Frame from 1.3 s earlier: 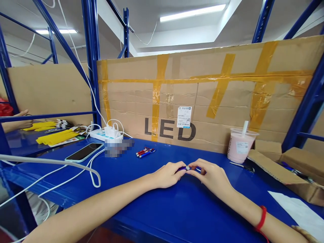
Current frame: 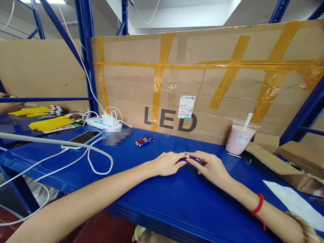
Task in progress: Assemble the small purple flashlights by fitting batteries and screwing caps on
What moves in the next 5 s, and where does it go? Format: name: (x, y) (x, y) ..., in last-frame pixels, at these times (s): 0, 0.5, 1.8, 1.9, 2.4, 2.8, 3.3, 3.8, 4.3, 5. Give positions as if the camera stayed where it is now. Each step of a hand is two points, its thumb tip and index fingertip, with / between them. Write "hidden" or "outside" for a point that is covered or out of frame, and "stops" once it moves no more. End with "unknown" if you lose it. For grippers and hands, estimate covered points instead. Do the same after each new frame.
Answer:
right hand: (188, 158)/(183, 155) (192, 155)/(190, 156) (192, 157)/(191, 159) (193, 157)/(191, 159) (193, 158)/(191, 159) (193, 159)/(192, 160) (192, 160)/(191, 161) (192, 159)/(190, 161) (191, 160)/(188, 160) (195, 147)/(188, 150)

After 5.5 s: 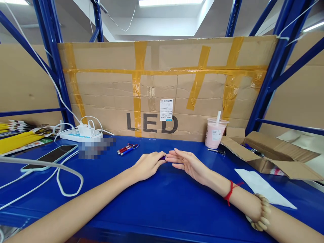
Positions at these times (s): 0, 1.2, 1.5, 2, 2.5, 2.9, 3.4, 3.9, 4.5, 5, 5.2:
left hand: (165, 160)/(165, 161) (164, 158)/(166, 158) (164, 159)/(166, 159) (166, 160)/(169, 160) (167, 162)/(170, 159) (167, 163)/(169, 160) (166, 163)/(169, 160) (166, 163)/(168, 158) (166, 161)/(168, 159) (167, 161)/(170, 160) (167, 162)/(171, 162)
right hand: (173, 149)/(168, 152) (172, 158)/(169, 154) (172, 155)/(170, 155) (169, 157)/(167, 154) (167, 163)/(166, 159) (168, 163)/(166, 158) (168, 162)/(167, 155) (169, 161)/(169, 157) (168, 164)/(169, 160) (170, 159)/(170, 158) (169, 161)/(170, 161)

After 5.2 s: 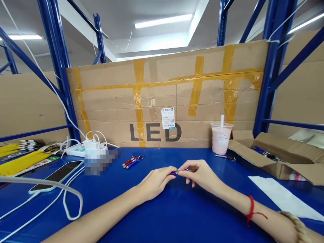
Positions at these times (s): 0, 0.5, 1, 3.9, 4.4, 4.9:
small silver button battery stack: (177, 172) (178, 178) (177, 180) (176, 172) stops
right hand: (176, 173)/(178, 173) (177, 178)/(181, 183) (176, 178)/(184, 192) unknown

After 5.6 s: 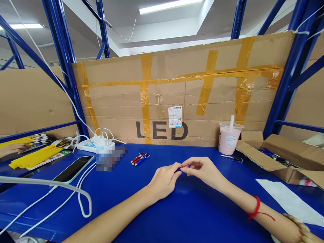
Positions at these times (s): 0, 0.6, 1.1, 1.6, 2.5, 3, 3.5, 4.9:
small purple flashlight body: (178, 170) (182, 173) (183, 175) (182, 171) (177, 170) (172, 166) hidden (170, 171)
small silver button battery stack: (184, 171) (185, 172) (188, 175) hidden hidden hidden hidden (174, 162)
left hand: (179, 172)/(184, 170) (182, 175)/(185, 176) (183, 177)/(184, 177) (183, 174)/(186, 171) (180, 169)/(184, 170) (173, 168)/(176, 169) (175, 170)/(179, 174) (173, 168)/(178, 174)
right hand: (180, 169)/(181, 167) (185, 171)/(187, 174) (187, 174)/(190, 177) (185, 172)/(186, 174) (181, 164)/(181, 170) (166, 155)/(173, 164) (170, 164)/(172, 173) (172, 155)/(172, 164)

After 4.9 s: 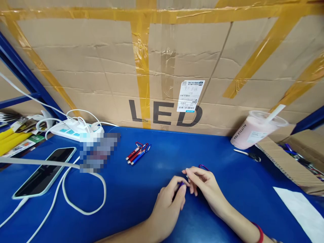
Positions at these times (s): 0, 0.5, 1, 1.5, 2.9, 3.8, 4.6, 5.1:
small purple flashlight body: (180, 186) (175, 186) (182, 191) (178, 188) (183, 199) (180, 193) (176, 190) (176, 187)
small silver button battery stack: (187, 178) (189, 180) (191, 183) (189, 181) (189, 195) (188, 193) (184, 188) (184, 185)
left hand: (184, 184)/(190, 190) (182, 183)/(186, 184) (189, 188)/(192, 195) (184, 186)/(188, 190) (180, 197)/(182, 207) (183, 195)/(193, 191) (182, 191)/(187, 189) (181, 187)/(185, 188)
right hand: (186, 170)/(182, 175) (190, 171)/(183, 169) (190, 181)/(189, 184) (190, 178)/(188, 181) (185, 198)/(190, 195) (186, 195)/(191, 198) (184, 186)/(190, 194) (185, 183)/(186, 184)

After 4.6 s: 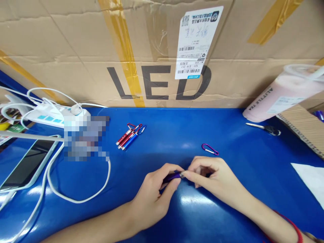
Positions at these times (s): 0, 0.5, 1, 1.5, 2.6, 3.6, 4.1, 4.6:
right hand: (182, 173)/(189, 180) (183, 170)/(184, 169) (181, 175)/(177, 166) (183, 177)/(179, 170) (183, 178)/(182, 172) (184, 174)/(184, 170) (183, 175)/(184, 172) (185, 173)/(185, 174)

